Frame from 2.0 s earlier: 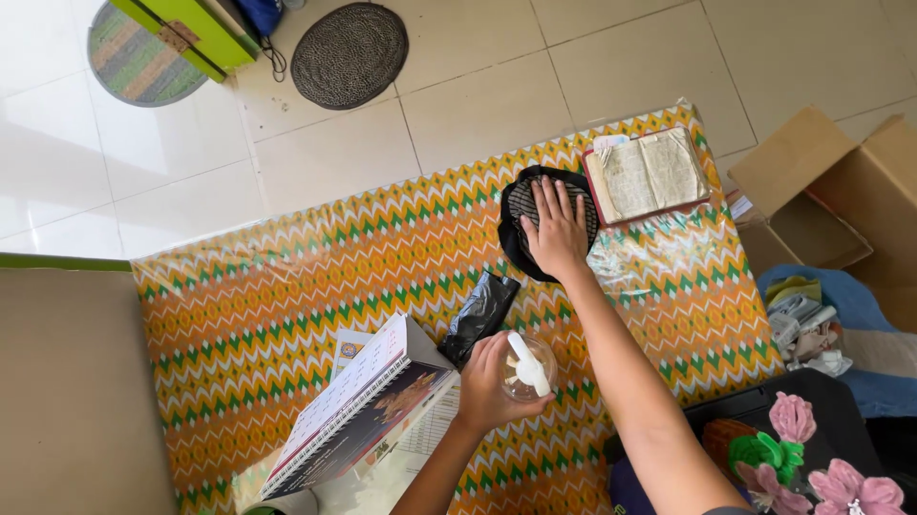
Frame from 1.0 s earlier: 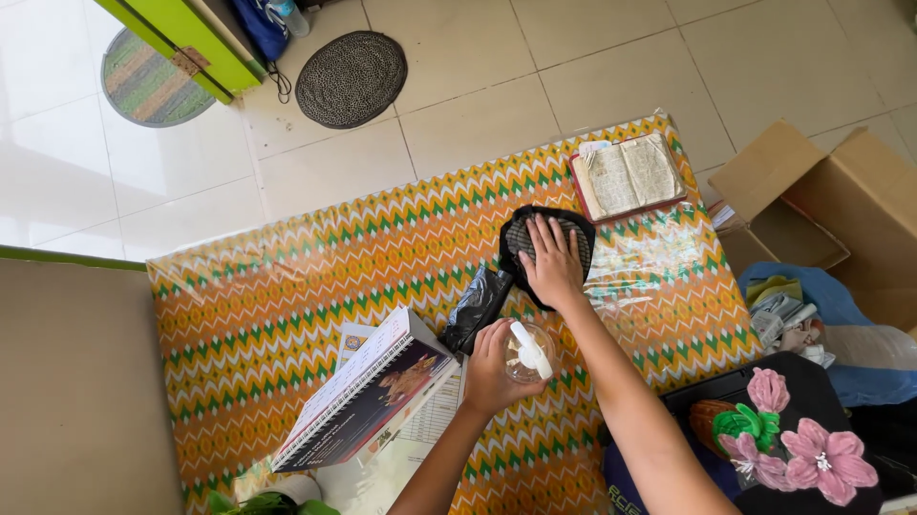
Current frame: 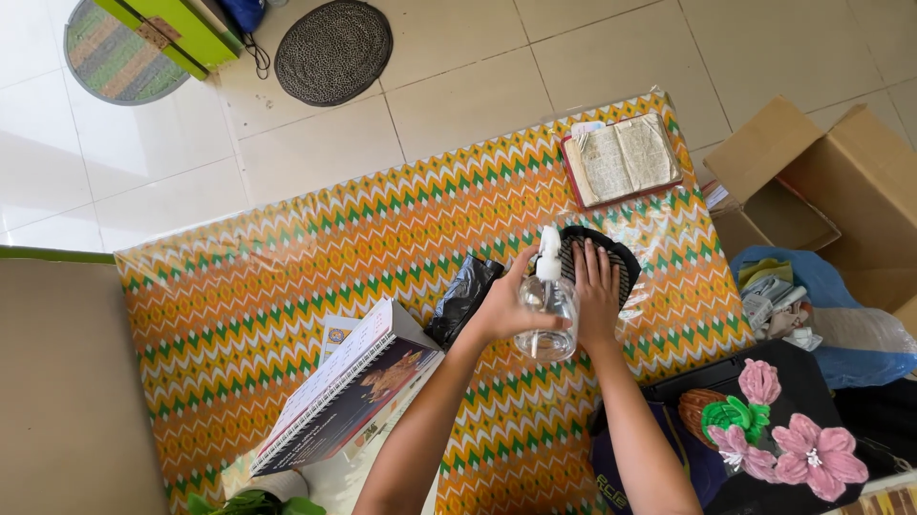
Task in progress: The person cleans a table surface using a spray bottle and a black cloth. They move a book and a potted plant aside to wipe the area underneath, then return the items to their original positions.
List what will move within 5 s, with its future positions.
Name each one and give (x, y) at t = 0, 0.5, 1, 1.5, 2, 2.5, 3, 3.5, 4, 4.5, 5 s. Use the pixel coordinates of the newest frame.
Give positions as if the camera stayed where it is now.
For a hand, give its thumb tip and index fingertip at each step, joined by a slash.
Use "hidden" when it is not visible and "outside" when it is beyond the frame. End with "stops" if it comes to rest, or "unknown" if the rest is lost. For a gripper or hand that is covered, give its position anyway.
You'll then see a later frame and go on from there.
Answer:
clear spray bottle with white nozzle: (547, 308) (543, 290) (528, 348) (531, 365) (530, 364) (529, 366) (533, 361) (534, 370) (532, 359) stops
round black cloth: (595, 269) (588, 270) (536, 204) (533, 216) (532, 219) (541, 254) (525, 170) (541, 253) (510, 165) (524, 243) (521, 183)
left hand: (559, 324)/(537, 244) (563, 313)/(525, 237) (553, 379)/(508, 304) (543, 393)/(521, 328) (537, 392)/(521, 331) (536, 393)/(520, 332) (544, 390)/(525, 331) stops
right hand: (564, 281)/(577, 244) (566, 294)/(567, 243) (514, 203)/(525, 171) (515, 206)/(529, 179) (513, 203)/(529, 175) (509, 260)/(530, 221) (495, 177)/(510, 138) (510, 263)/(521, 223) (480, 165)/(490, 131) (495, 252)/(501, 216) (496, 185)/(503, 152)

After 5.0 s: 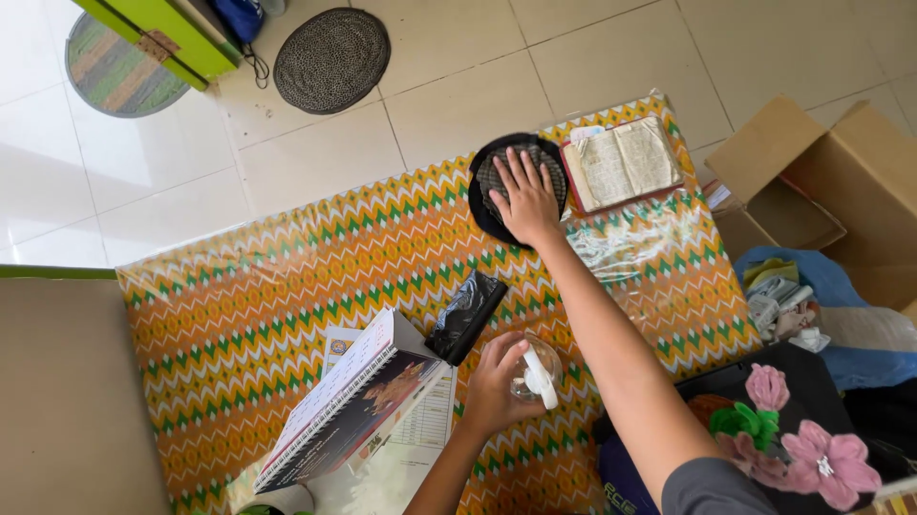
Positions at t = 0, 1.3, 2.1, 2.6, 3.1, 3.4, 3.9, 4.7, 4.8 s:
clear spray bottle with white nozzle: (534, 372) (565, 319) (597, 312) (548, 303) (548, 314) (541, 318) (551, 315) (560, 295) (558, 295)
round black cloth: (517, 187) (653, 244) (650, 307) (661, 236) (609, 253) (642, 224) (629, 257) (671, 179) (676, 199)
left hand: (549, 401)/(527, 341) (581, 351)/(554, 269) (605, 336)/(614, 260) (572, 333)/(521, 253) (570, 342)/(529, 277) (561, 342)/(525, 283) (572, 337)/(537, 280) (576, 319)/(546, 262) (576, 320)/(543, 262)
right hand: (492, 190)/(498, 156) (627, 228)/(662, 205) (598, 314)/(649, 273) (631, 217)/(663, 192) (583, 238)/(608, 212) (615, 209)/(643, 183) (596, 243)/(626, 215) (676, 167)/(691, 164) (668, 179)/(693, 167)

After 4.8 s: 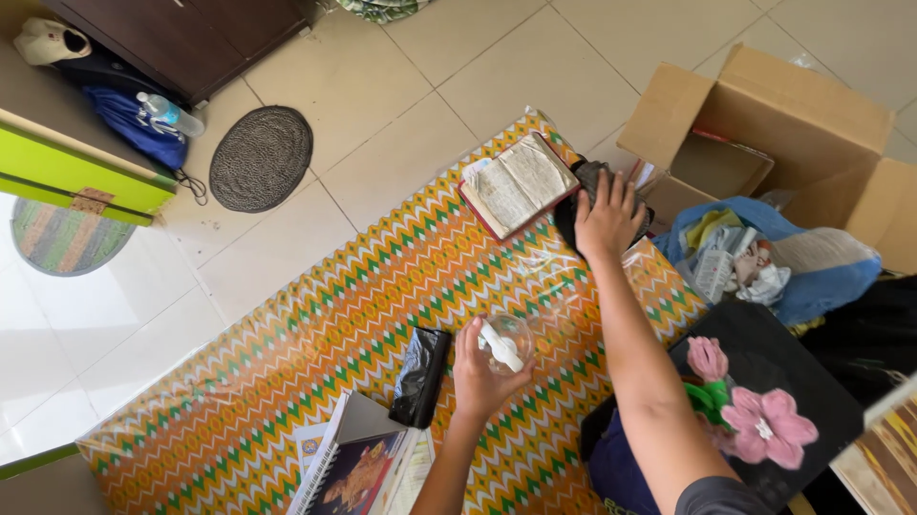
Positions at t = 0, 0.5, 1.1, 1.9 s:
clear spray bottle with white nozzle: (503, 346) (495, 363) (497, 462) outside
round black cloth: (599, 209) (579, 334) (575, 281) (514, 498)
left hand: (531, 363)/(476, 321) (529, 380)/(460, 336) (533, 473)/(458, 445) outside
right hand: (584, 193)/(604, 174) (541, 328)/(571, 291) (537, 284)/(558, 245) outside/(479, 481)

